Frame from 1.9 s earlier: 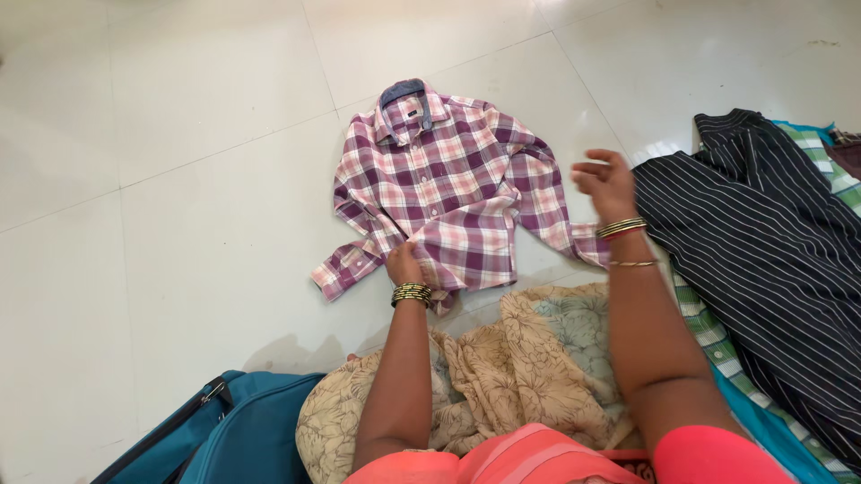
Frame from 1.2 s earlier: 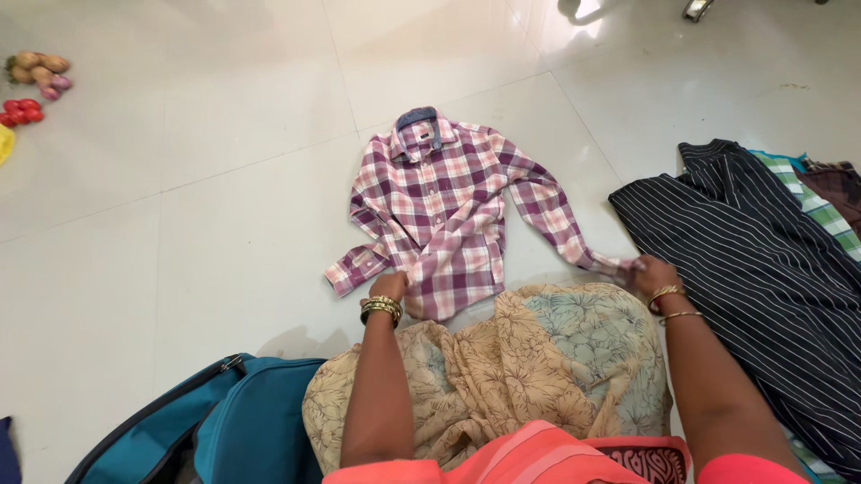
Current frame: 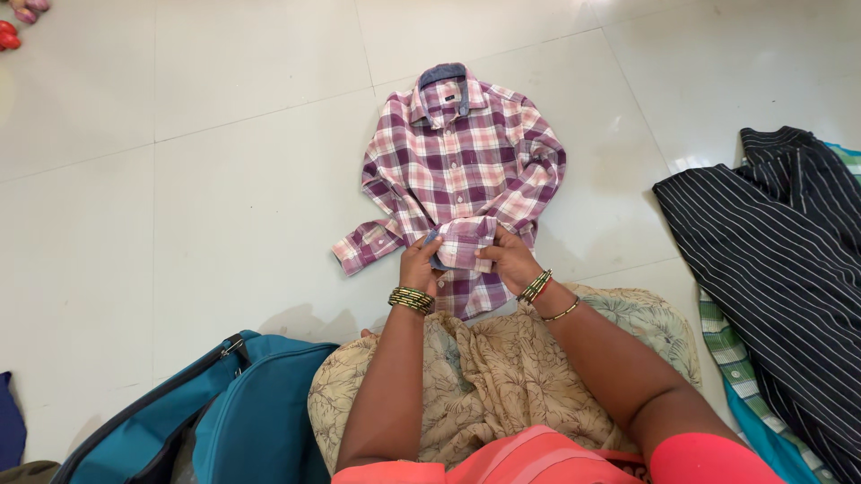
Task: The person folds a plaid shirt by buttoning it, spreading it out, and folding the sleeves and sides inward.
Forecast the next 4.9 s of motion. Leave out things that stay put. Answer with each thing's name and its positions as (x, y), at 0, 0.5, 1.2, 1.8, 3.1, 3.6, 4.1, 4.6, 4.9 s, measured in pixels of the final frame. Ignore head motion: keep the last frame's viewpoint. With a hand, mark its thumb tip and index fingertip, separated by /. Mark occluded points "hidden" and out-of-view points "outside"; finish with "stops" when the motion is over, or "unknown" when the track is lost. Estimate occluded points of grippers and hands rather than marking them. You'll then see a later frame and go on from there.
left hand: (439, 238)/(444, 235) (458, 250)/(455, 235) (457, 254)/(448, 244) (455, 259)/(438, 242) (457, 252)/(439, 237) (465, 258)/(447, 237) (474, 266)/(451, 238) (468, 256)/(442, 240) (477, 251)/(464, 255)
right hand: (477, 250)/(474, 230) (472, 247)/(466, 230) (475, 248)/(468, 242) (466, 253)/(464, 243) (472, 245)/(466, 243) (474, 250)/(471, 250) (477, 264)/(477, 261) (474, 253)/(476, 253) (474, 246)/(478, 245)

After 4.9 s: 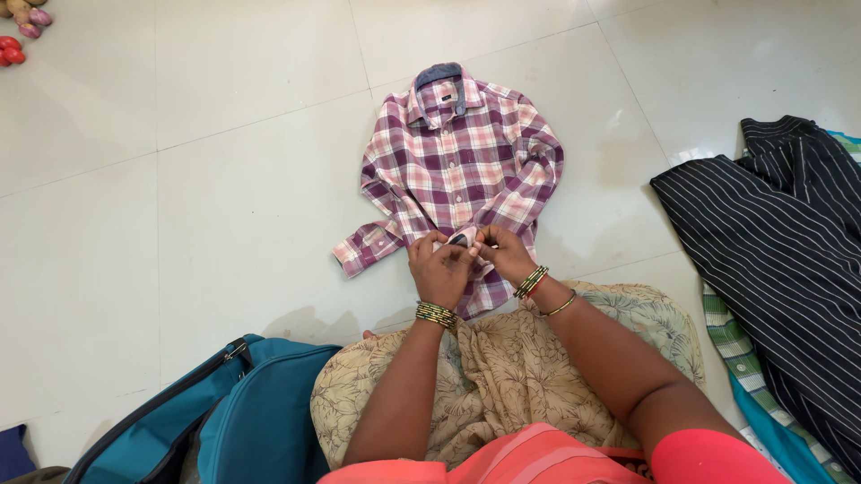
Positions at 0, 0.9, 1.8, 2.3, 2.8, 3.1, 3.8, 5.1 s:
left hand: (476, 251)/(463, 255) (462, 254)/(452, 257) (457, 249)/(454, 254) stops

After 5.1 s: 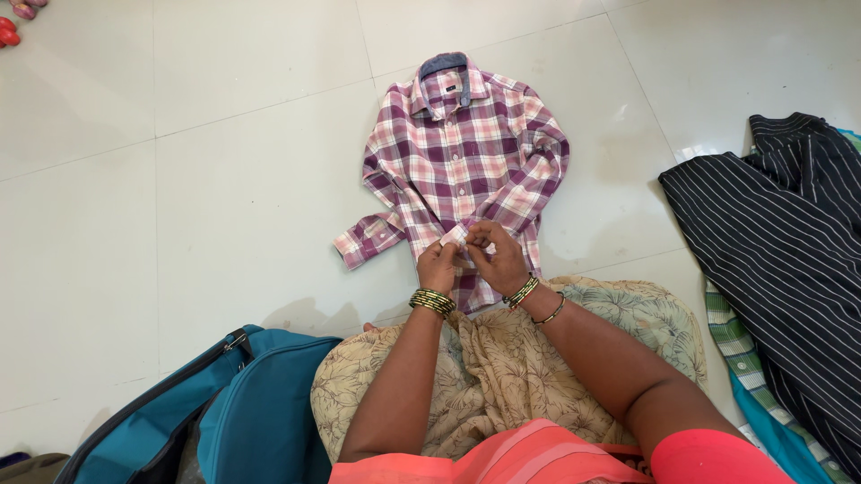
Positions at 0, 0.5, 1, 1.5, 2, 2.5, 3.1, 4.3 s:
left hand: (453, 244)/(459, 249) (453, 242)/(458, 249) (454, 243)/(461, 244) (461, 246)/(465, 242) (462, 247)/(457, 251) (460, 243)/(457, 246) (456, 238)/(452, 249) (457, 242)/(439, 237)

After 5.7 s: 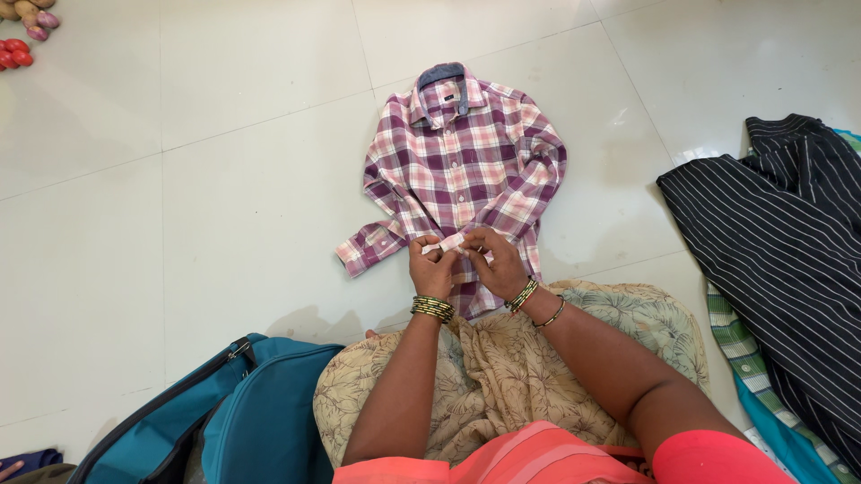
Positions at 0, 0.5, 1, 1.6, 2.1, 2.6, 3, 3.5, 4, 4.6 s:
right hand: (469, 251)/(469, 236) (470, 251)/(469, 238) (468, 251)/(469, 238) (466, 255)/(466, 238) (466, 259)/(465, 239) (467, 253)/(465, 239) (465, 258)/(466, 239) (461, 271)/(460, 233) (465, 275)/(458, 237) (483, 286)/(456, 275)

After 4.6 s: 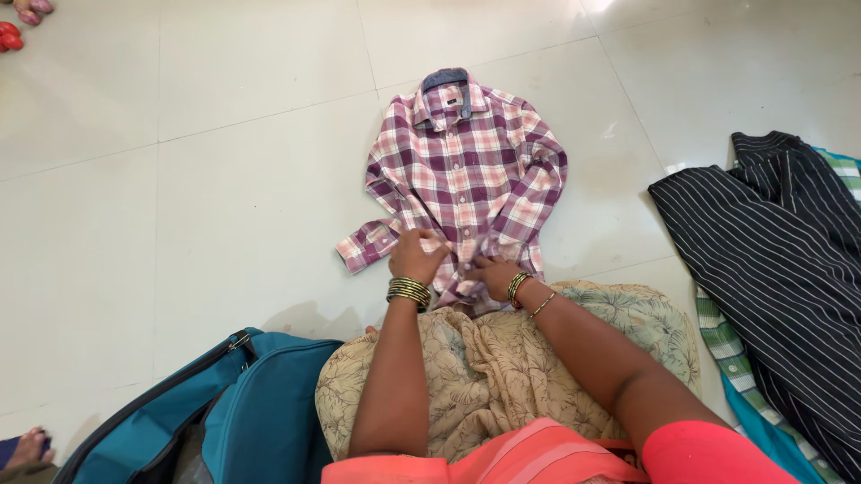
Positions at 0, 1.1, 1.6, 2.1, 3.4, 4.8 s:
purple and pink plaid shirt: (461, 191) (485, 182) (482, 189) (481, 189) (459, 234) (469, 252)
left hand: (450, 248)/(429, 241) (338, 211)/(330, 212) (347, 212)/(341, 211) (355, 213)/(349, 213) (368, 218)/(361, 218) (402, 229)/(381, 217)
right hand: (487, 285)/(460, 273) (414, 270)/(405, 250) (395, 314)/(392, 304) (456, 275)/(446, 240) (496, 256)/(488, 232) (485, 203)/(497, 177)

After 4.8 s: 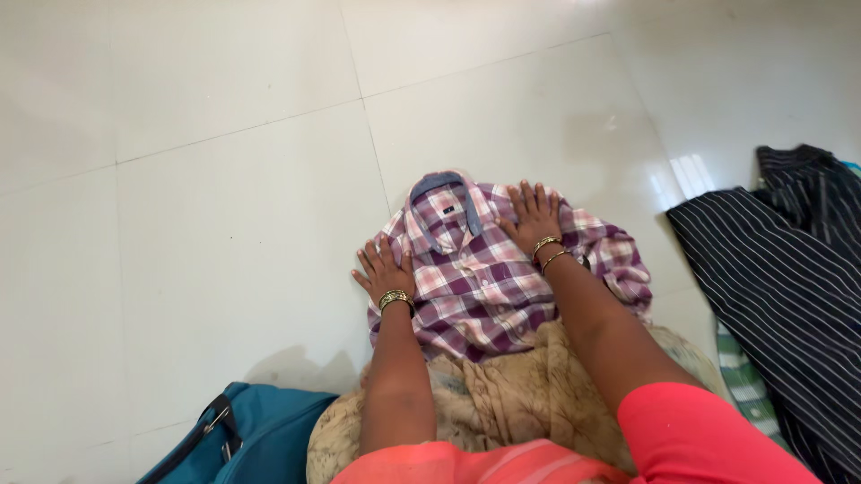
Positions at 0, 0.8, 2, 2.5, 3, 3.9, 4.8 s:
purple and pink plaid shirt: (482, 276) (482, 297) (419, 307) (454, 303) (639, 148) (468, 192) (484, 201)
left hand: (407, 253)/(382, 238) (397, 304)/(380, 300) outside (56, 95)/(50, 72) outside (412, 264)/(388, 232) (428, 287)/(402, 250)
right hand: (498, 220)/(511, 188) (529, 249)/(538, 222) unknown

